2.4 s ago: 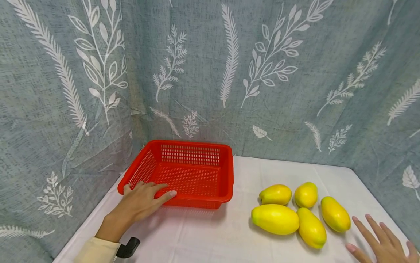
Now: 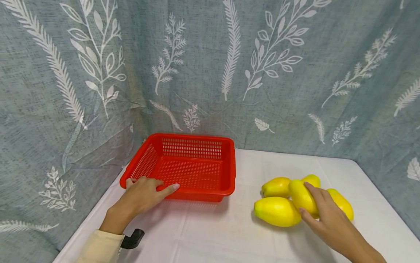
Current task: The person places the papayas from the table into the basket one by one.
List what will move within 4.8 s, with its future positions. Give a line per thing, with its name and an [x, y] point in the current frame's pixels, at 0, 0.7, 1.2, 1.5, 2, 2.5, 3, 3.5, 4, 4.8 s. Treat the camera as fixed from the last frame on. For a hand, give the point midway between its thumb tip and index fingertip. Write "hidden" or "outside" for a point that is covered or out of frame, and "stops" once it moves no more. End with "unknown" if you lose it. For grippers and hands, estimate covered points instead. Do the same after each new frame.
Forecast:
pear-shaped yellow papaya: [304, 198] [215, 170] [182, 170] [176, 175] [176, 177] [176, 179] [179, 180] stops
right hand: [289, 194] [206, 167] [174, 168] [169, 173] [167, 176] [171, 173] [184, 162] [231, 157] [278, 166] [331, 185]

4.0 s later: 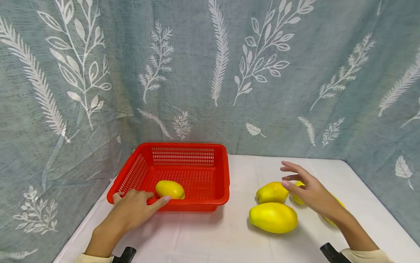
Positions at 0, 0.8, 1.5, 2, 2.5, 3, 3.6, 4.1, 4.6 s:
oblong yellow papaya: [331, 210] [331, 210] [328, 209] [330, 207] [331, 207] [333, 206] [330, 198] [320, 192] [300, 188]
right hand: [272, 170] [324, 187] [319, 195] [315, 197] [315, 197] [317, 195] [314, 188] [304, 184] [285, 180]

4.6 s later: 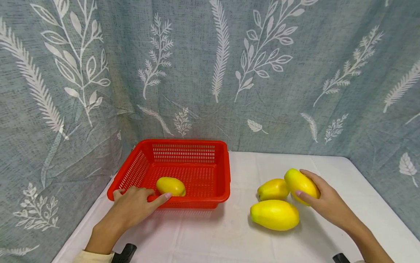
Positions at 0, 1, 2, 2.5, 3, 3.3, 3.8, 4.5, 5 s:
oblong yellow papaya: [302, 187] [255, 170] [210, 175] [197, 179] [194, 181] [194, 183] [196, 188] [197, 188] [201, 189]
right hand: [286, 178] [242, 164] [197, 170] [187, 174] [184, 179] [184, 182] [186, 183] [186, 184] [184, 179]

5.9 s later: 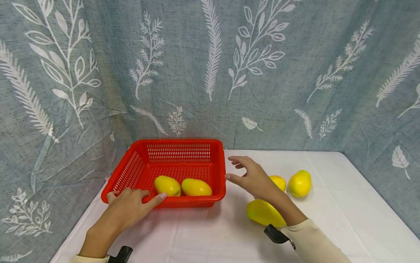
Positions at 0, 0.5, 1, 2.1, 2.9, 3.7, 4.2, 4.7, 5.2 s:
small plump yellow papaya: [300, 183] [300, 183] [300, 183] [299, 182] [301, 182] [288, 165] [262, 159] [227, 159] [205, 163]
right hand: [218, 165] [259, 163] [285, 170] [287, 177] [289, 177] [275, 161] [249, 156] [215, 157] [195, 161]

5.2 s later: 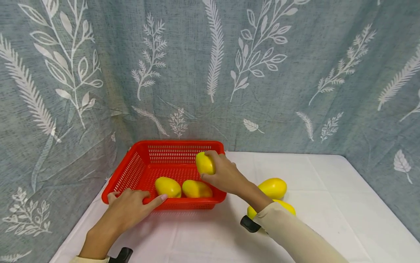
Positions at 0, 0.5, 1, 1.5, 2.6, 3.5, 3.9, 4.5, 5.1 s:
right hand: [195, 162] [190, 166] [190, 167] [192, 169] [193, 169] [227, 179] [252, 199] [262, 212] [263, 210]

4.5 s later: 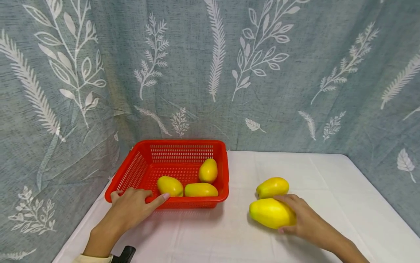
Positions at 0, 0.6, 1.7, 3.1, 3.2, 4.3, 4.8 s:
large yellow papaya: [273, 213] [274, 211] [244, 175] [184, 166] [183, 166] [182, 176] [182, 175]
right hand: [264, 211] [265, 209] [237, 174] [177, 162] [177, 163] [176, 174] [181, 165]

